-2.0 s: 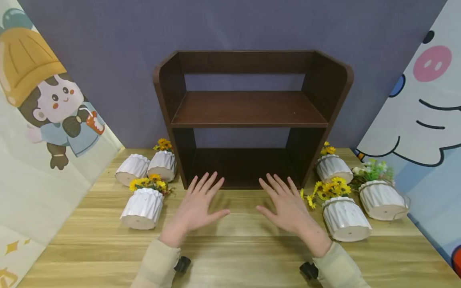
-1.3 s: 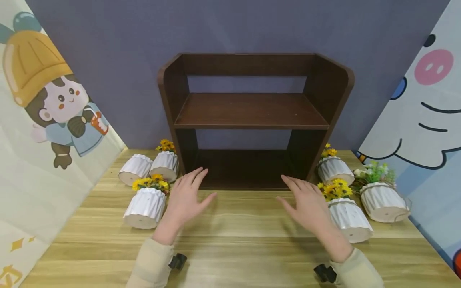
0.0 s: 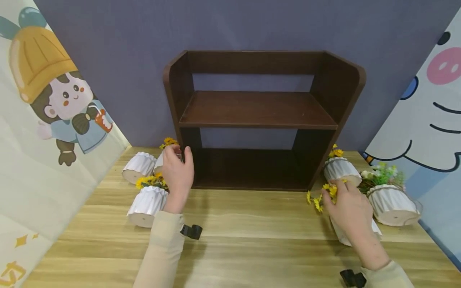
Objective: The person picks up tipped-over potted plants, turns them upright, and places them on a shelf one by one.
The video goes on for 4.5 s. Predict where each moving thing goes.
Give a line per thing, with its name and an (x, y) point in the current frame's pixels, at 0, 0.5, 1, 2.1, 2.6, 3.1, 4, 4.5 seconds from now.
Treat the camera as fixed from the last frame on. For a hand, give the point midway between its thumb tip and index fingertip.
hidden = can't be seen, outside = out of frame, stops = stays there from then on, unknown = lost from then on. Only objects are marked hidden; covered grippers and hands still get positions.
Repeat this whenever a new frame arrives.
white pot of yellow daisies: (352, 217) (352, 217) (352, 217) (351, 218) (350, 219) (347, 220) (340, 213) (338, 211)
left hand: (183, 147) (182, 137) (186, 139) (188, 141) stops
right hand: (332, 188) (337, 195) (342, 198) (355, 201) (347, 213) (346, 217) (345, 202) (346, 203)

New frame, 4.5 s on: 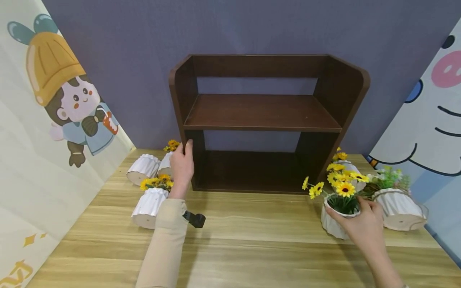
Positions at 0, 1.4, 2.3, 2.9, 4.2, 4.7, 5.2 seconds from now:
white pot of yellow daisies: (341, 214) (343, 217) (331, 194) (312, 168) (269, 126) (253, 108) (245, 104)
right hand: (350, 206) (357, 212) (338, 191) (318, 165) (271, 113) (253, 96) (242, 91)

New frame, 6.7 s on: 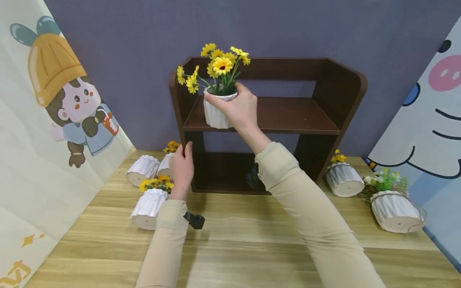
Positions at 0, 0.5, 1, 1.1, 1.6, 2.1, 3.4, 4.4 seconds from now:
right hand: (218, 89) (220, 84) (220, 83) (219, 83) (220, 82) (222, 84) (238, 98) (261, 113)

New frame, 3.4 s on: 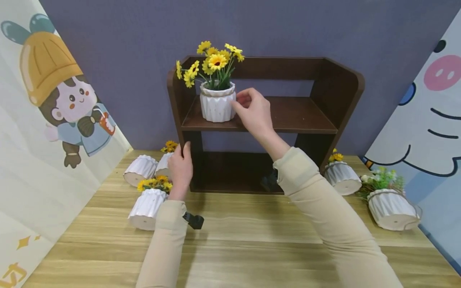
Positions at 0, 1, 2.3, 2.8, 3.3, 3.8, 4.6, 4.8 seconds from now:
right hand: (236, 97) (259, 112) (281, 134) (297, 150) (309, 160) (326, 167) (347, 180) (354, 181)

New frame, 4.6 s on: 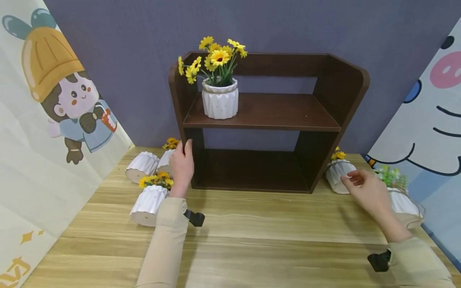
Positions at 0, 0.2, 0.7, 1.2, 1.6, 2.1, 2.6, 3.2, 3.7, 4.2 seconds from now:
white pot of mixed roses and flowers: (398, 202) (398, 202) (398, 202) (398, 202) (394, 202) (395, 203) (395, 206) (395, 208) (389, 204) (387, 205)
right hand: (350, 178) (357, 180) (374, 182) (380, 190) (385, 191) (389, 197) (397, 202) (405, 205) (396, 201) (398, 205)

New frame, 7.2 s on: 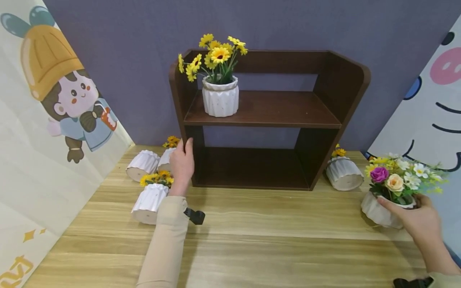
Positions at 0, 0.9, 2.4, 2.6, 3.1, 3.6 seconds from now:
white pot of mixed roses and flowers: (388, 204) (381, 187) (335, 149) (329, 136) (313, 118) (292, 106)
right hand: (407, 198) (399, 179) (348, 135) (342, 123) (325, 101) (302, 88)

